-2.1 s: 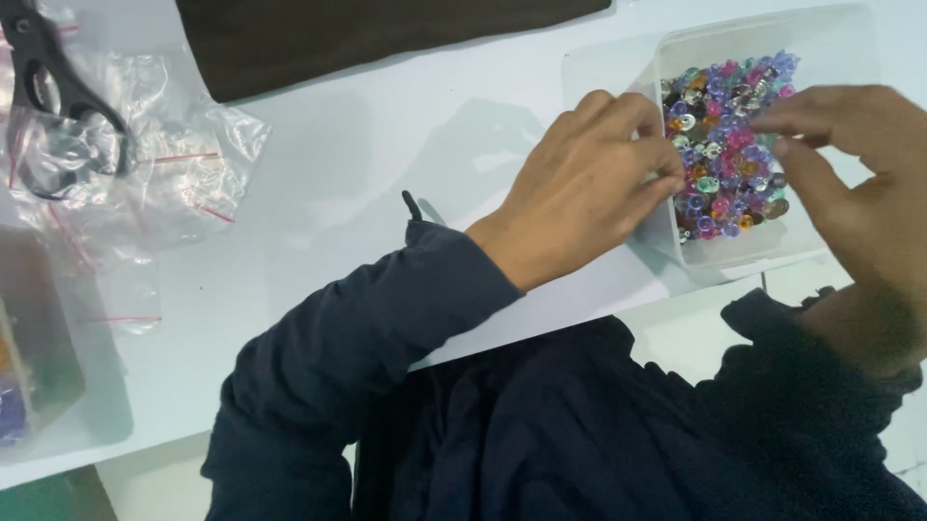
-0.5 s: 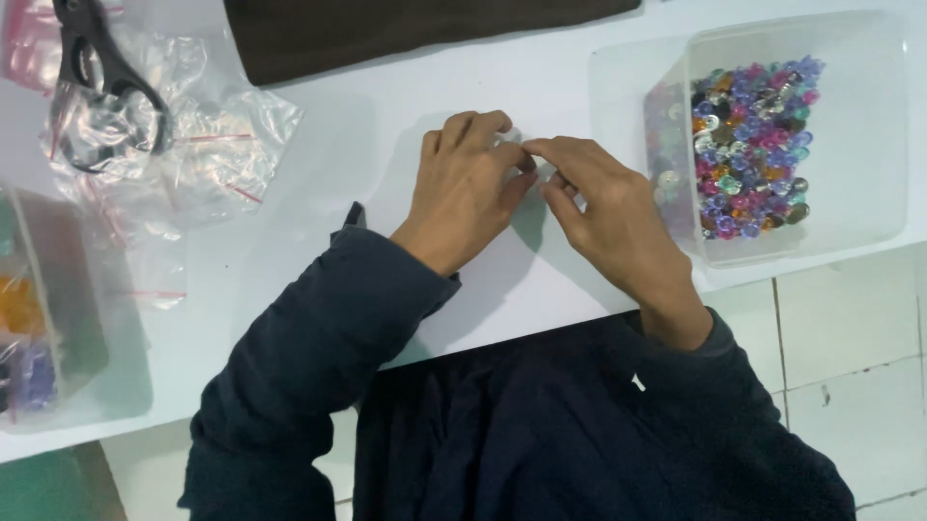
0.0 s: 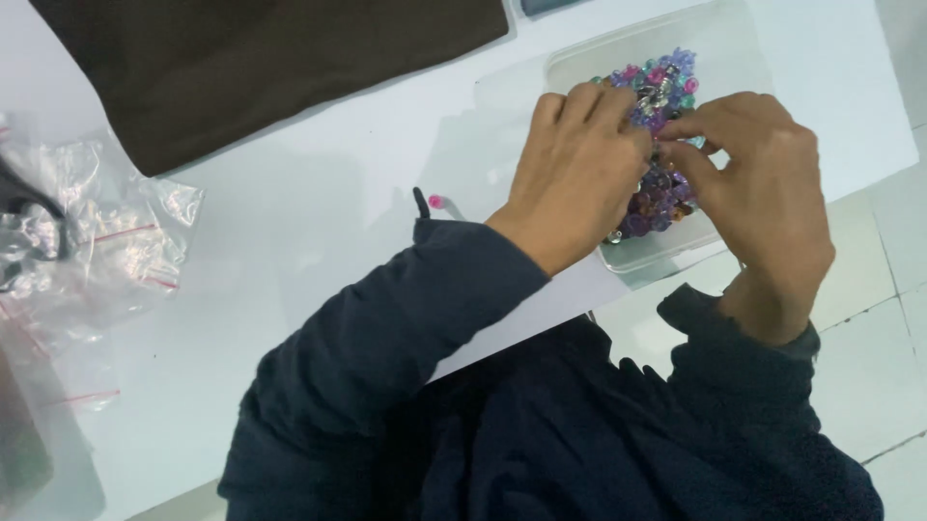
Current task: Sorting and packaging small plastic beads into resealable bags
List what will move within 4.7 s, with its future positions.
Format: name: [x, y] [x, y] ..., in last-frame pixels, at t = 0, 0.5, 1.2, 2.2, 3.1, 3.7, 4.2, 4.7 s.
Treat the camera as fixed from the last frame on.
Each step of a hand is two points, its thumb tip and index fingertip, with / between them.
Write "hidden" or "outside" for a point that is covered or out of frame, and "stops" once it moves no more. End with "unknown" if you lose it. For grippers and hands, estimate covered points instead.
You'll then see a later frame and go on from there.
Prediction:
pink plastic bead: hidden hidden [569, 163] hidden [448, 198] stops
left hand: [636, 154]/[630, 158] [629, 132]/[626, 156] [561, 165]/[556, 156] [534, 189]/[555, 181] [586, 168]/[587, 169] [437, 211]/[438, 207] [577, 164]/[576, 165] [615, 138]/[612, 155]
right hand: [670, 144]/[667, 134] [693, 163]/[661, 142] [576, 164]/[580, 157] [589, 184]/[587, 175] [615, 169]/[610, 153] [451, 217]/[447, 207] [614, 183]/[614, 174] [641, 179]/[634, 164]

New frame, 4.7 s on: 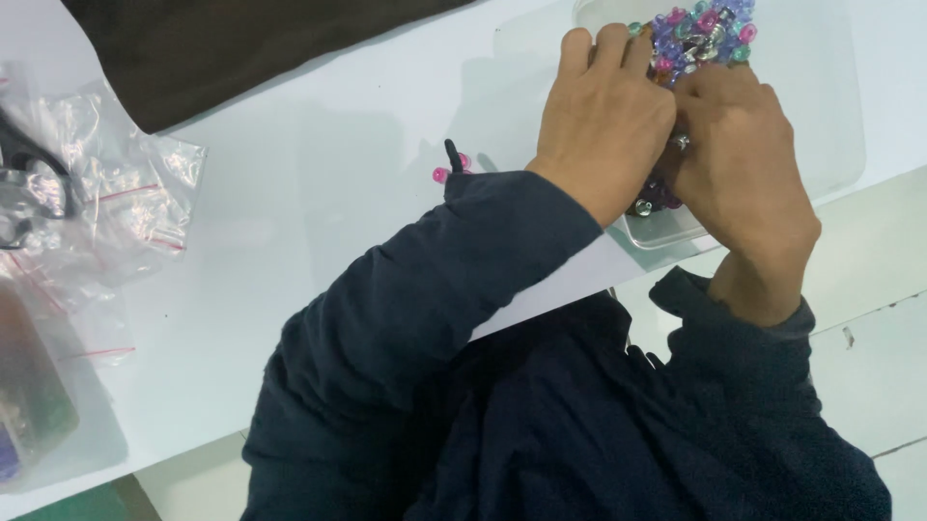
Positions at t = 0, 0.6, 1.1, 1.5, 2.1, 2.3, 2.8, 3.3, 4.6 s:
pink plastic bead: hidden [490, 180] [471, 183] [458, 184] stops
pink plastic bead: hidden hidden hidden hidden hidden [644, 139] [494, 175] hidden [449, 177]
left hand: [647, 94]/[642, 114] [460, 178]/[462, 161] [458, 172]/[466, 142] [638, 156]/[635, 160] [620, 137]/[611, 144] [633, 137]/[632, 133] [487, 179]/[477, 176] [418, 180]/[449, 173] [616, 128]/[627, 143]
right hand: [674, 143]/[667, 124] [486, 188]/[485, 172] [490, 206]/[479, 184] [639, 168]/[651, 165] [644, 156]/[656, 143] [660, 145]/[663, 129] [494, 180]/[500, 171] [464, 173]/[456, 167] [666, 138]/[650, 121]

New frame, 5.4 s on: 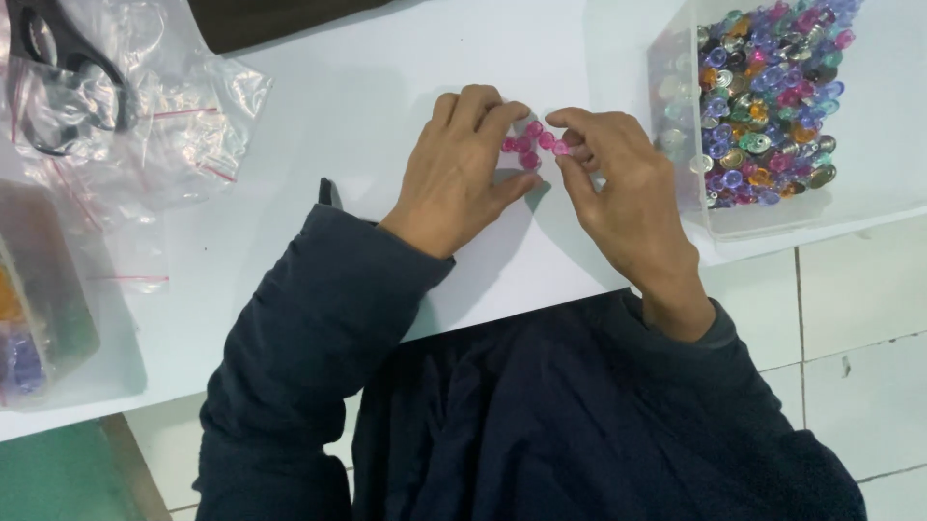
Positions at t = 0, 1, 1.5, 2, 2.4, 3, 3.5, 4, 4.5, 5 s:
pink plastic bead: hidden hidden hidden hidden hidden hidden [588, 142] [547, 161] hidden hidden
left hand: [532, 177]/[524, 115] [523, 169]/[536, 126] [517, 166]/[529, 131] [569, 149]/[583, 105] [738, 157]/[733, 178] [723, 145]/[739, 144] [570, 140]/[570, 140] [529, 169]/[528, 135] [525, 161]/[525, 135] [523, 162]/[524, 134]
right hand: [562, 155]/[553, 119] [554, 167]/[544, 125] [528, 166]/[535, 128] [589, 208]/[598, 163] [750, 174]/[751, 169] [741, 162]/[765, 127] [598, 137]/[592, 137] [558, 137]/[545, 126] [544, 164]/[545, 122] [544, 163]/[541, 121]

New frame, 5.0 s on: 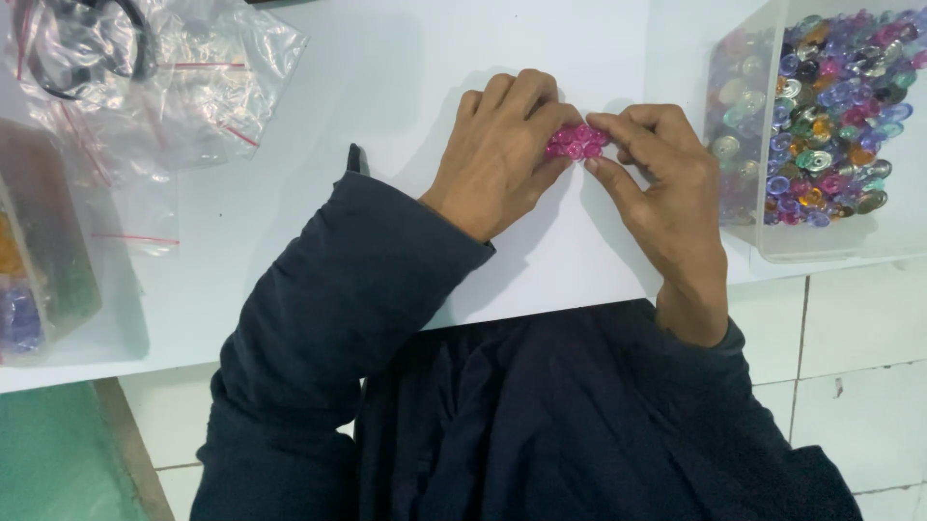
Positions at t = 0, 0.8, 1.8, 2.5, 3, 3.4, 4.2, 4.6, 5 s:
pink plastic bead: hidden hidden hidden [770, 167] [596, 165] [599, 142] [604, 139] hidden hidden
left hand: [567, 155]/[573, 124] [574, 161]/[581, 117] [794, 161]/[746, 179] [810, 169]/[798, 151] [596, 162]/[600, 155] [568, 147]/[584, 132] [769, 182]/[740, 200] [768, 155]/[803, 150] [576, 161]/[599, 164]
right hand: [590, 158]/[594, 113] [595, 153]/[601, 112] [757, 198]/[796, 209] [810, 171]/[805, 157] [616, 169]/[617, 148] [612, 152]/[617, 127] [783, 195]/[786, 202] [805, 165]/[811, 150] [617, 170]/[612, 151]

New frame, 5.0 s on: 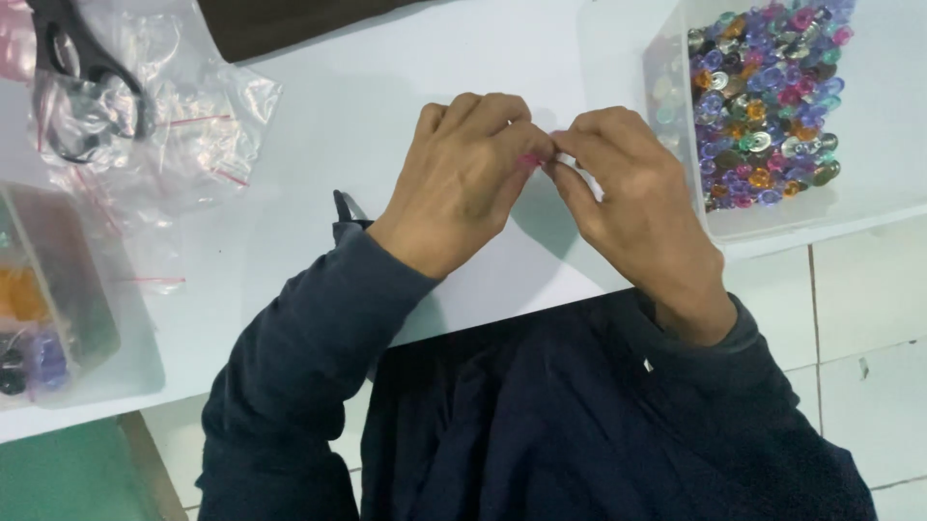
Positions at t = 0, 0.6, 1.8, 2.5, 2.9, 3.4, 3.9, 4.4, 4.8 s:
pink plastic bead: hidden hidden hidden hidden hidden [792, 151] [533, 157] hidden hidden
left hand: [526, 157]/[546, 157] [650, 144]/[666, 121] [728, 71]/[723, 94] [715, 99]/[711, 112] [721, 91]/[723, 117] [680, 111]/[718, 126] [476, 200]/[477, 130] [479, 174]/[482, 142] [522, 150]/[538, 94]
right hand: [562, 160]/[554, 143] [726, 125]/[727, 112] [805, 111]/[795, 98] [837, 157]/[808, 150] [799, 107]/[788, 101] [803, 151]/[796, 138] [542, 159]/[533, 144] [490, 170]/[486, 129] [592, 159]/[585, 124]

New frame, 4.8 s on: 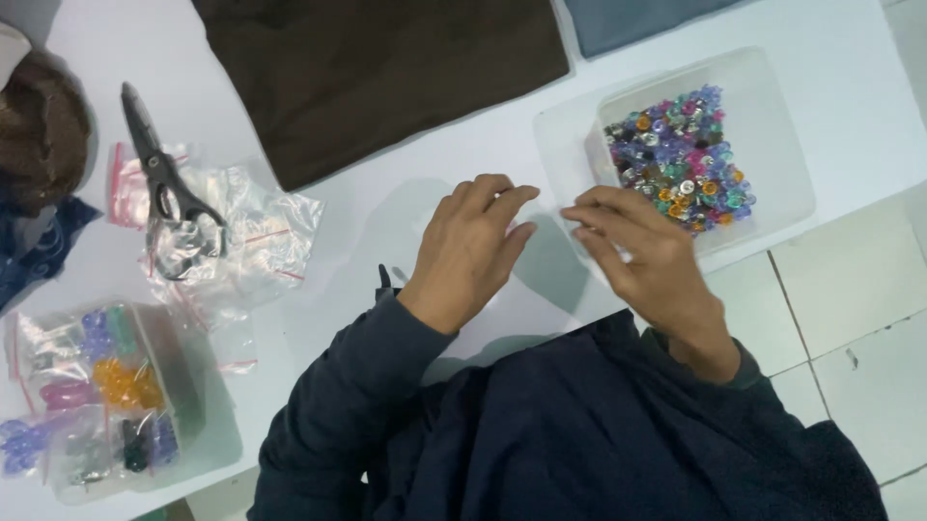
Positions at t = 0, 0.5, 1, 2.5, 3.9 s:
small clear resealable bag: hidden hidden hidden [246, 285] [425, 318]
left hand: [526, 228]/[530, 191] [692, 158]/[693, 165] [667, 166]/[678, 164] [272, 425]/[272, 416] [441, 311]/[433, 307]
right hand: [574, 229]/[565, 209] [739, 178]/[726, 184] [702, 167]/[713, 158] [276, 312]/[258, 304] [420, 329]/[416, 319]

